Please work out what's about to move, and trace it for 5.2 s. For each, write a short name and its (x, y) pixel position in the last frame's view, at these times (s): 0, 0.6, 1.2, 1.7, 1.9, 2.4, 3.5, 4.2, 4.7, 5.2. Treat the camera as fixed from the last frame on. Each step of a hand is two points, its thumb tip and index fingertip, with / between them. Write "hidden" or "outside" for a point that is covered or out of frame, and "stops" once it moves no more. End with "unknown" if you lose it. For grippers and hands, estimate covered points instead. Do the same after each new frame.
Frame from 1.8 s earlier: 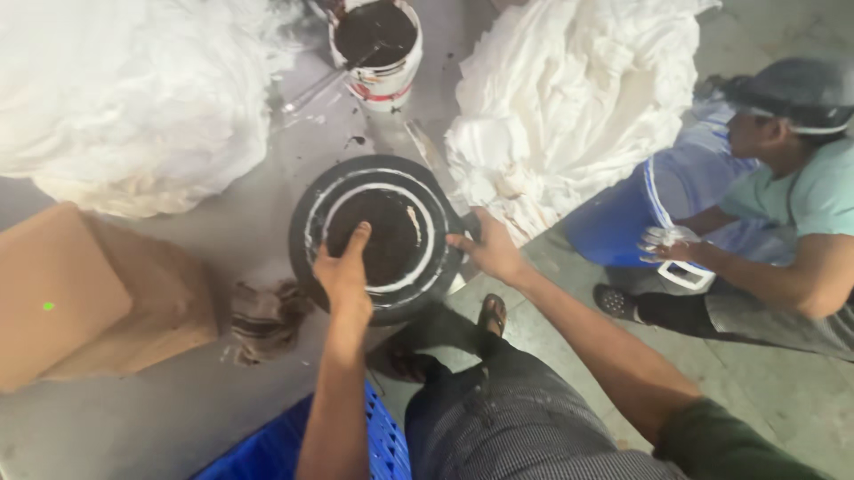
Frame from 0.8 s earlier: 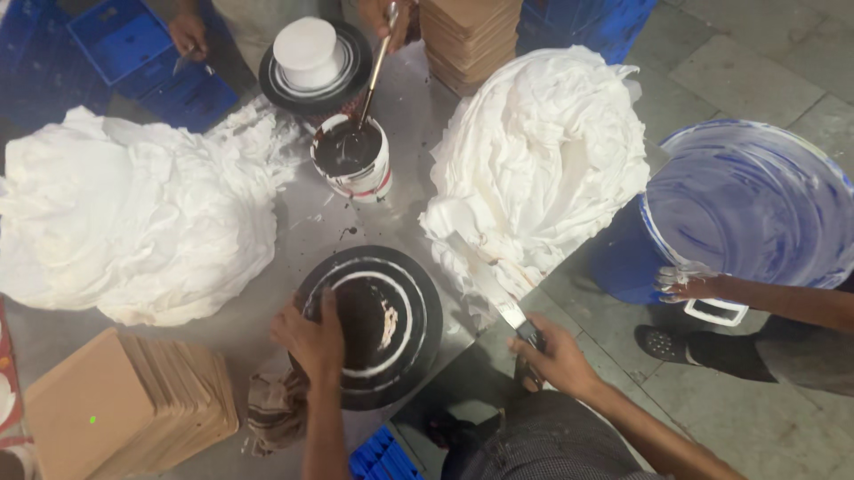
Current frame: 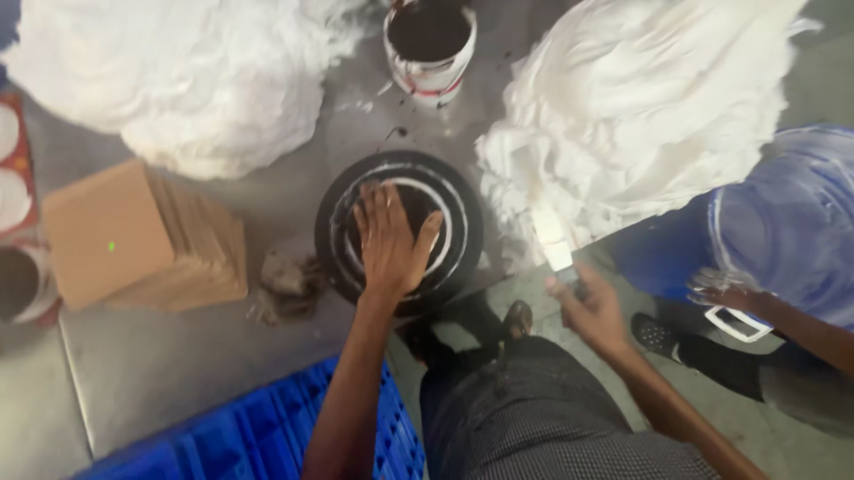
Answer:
metal icing spatula with black handle: (551, 237) (548, 218) (558, 239) (571, 246) (560, 262) (574, 256) (553, 295) (438, 235) (537, 182) (548, 241)
brown striped rag: (287, 287) (287, 287) (287, 287) (287, 287) (287, 284) (305, 318) (320, 318) stops
left hand: (439, 216)/(389, 184) (332, 197)/(315, 180) (347, 189)/(348, 182) (274, 280)/(255, 268) (317, 279)/(299, 260) (294, 300)/(298, 304) (342, 284)/(340, 275) (367, 293)/(352, 270) (384, 299)/(368, 278) (387, 303)/(371, 282)
right hand: (554, 286)/(555, 267) (552, 270)/(551, 258) (559, 289)/(561, 273) (578, 287)/(570, 279) (576, 299)/(567, 293) (611, 303)/(601, 275) (579, 309)/(570, 293) (495, 258)/(466, 236) (576, 216)/(559, 196) (571, 251)/(563, 244)

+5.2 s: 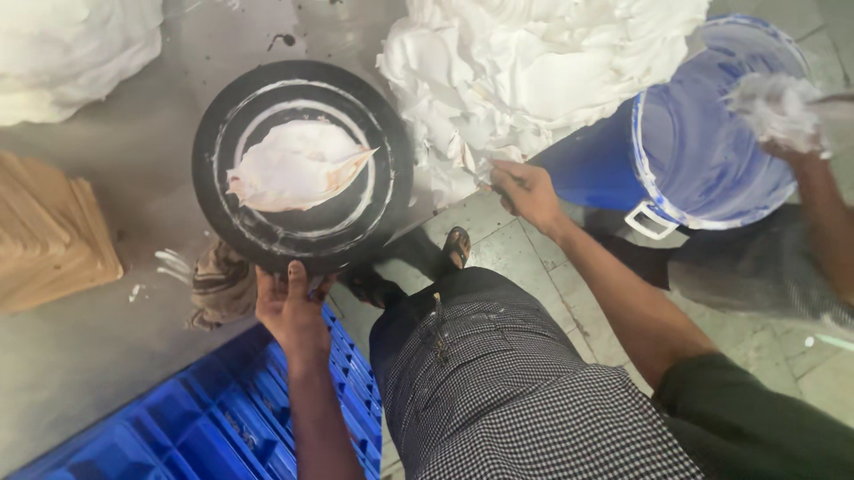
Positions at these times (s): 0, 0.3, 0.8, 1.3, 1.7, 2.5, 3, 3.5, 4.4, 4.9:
metal icing spatula with black handle: (474, 167) (511, 167) (500, 162) (562, 98) (528, 97) (617, 39) (572, 72) (496, 136) (475, 200) (527, 117)
left hand: (297, 262)/(274, 240) (299, 266)/(288, 250) (297, 267)/(271, 248) (298, 272)/(279, 252) (306, 271)/(289, 255) (314, 271)/(295, 257) (313, 270)/(295, 257) (320, 270)/(300, 257) (326, 271)/(309, 261) (275, 261)/(267, 248)
right hand: (498, 175)/(489, 168) (533, 182)/(523, 170) (525, 189)/(519, 171) (577, 124)/(567, 89) (556, 134)/(539, 99) (632, 88)/(622, 83) (589, 96)/(592, 83) (547, 172)/(529, 148) (500, 219)/(489, 207) (556, 186)/(551, 155)

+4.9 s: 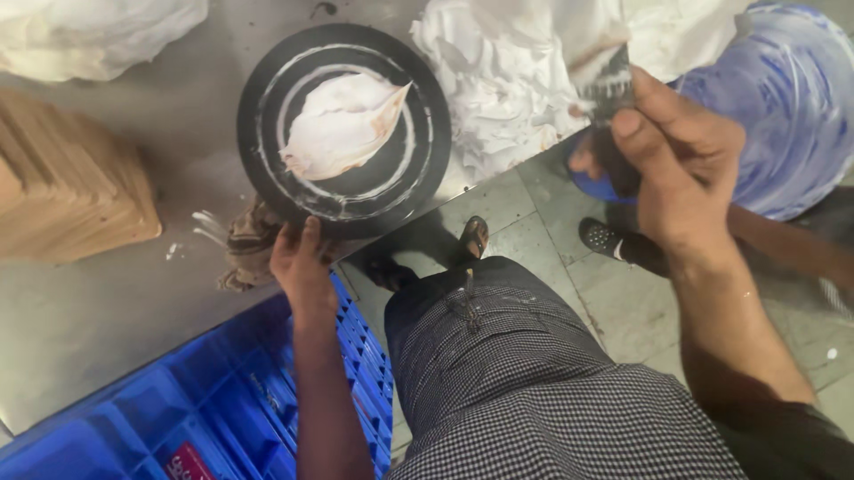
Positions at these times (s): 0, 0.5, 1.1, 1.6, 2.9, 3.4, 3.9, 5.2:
metal icing spatula with black handle: (598, 60) (443, 118) (513, 118) (492, 180) (348, 104) (355, 116) (345, 165) (367, 134)
black round cake turntable: (343, 131) (347, 132) (342, 132) (329, 143) (308, 145) stops
round chocolate cake layer: (343, 131) (343, 129) (337, 130) (324, 141) (307, 137) (304, 138) (303, 141) (298, 132)
left hand: (312, 224)/(303, 211) (343, 233)/(329, 221) (334, 232)/(318, 218) (261, 217)/(279, 189) (283, 246)/(281, 238) (266, 246)/(268, 236) (258, 250)/(257, 236) (370, 243)/(376, 229)
right hand: (622, 135)/(621, 101) (514, 182)/(494, 151) (548, 157)/(535, 126) (513, 193)/(508, 183) (447, 158)/(403, 134) (427, 162)/(404, 140) (413, 203)/(388, 198) (436, 163)/(405, 145)

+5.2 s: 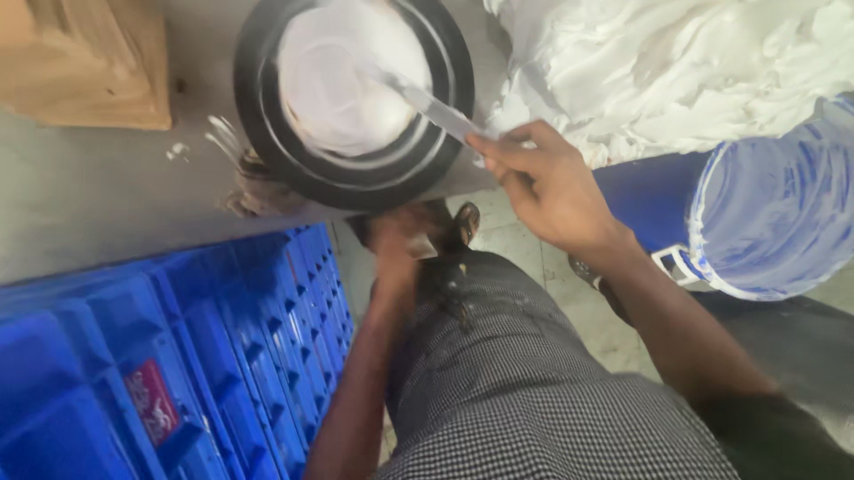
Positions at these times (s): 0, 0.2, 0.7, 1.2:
metal icing spatula with black handle: (440, 113) (433, 117) (510, 128) (556, 147)
round chocolate cake layer: (352, 77) (351, 83) (346, 82) (334, 77)
brown striped rag: (262, 187) (262, 187) (208, 159) (227, 164)
left hand: (391, 212)/(398, 198) (378, 223)/(359, 202) (258, 182)/(229, 146) (393, 190)/(341, 166)
right hand: (498, 164)/(475, 137) (498, 172)/(463, 144) (548, 191)/(544, 157) (583, 196)/(577, 175)

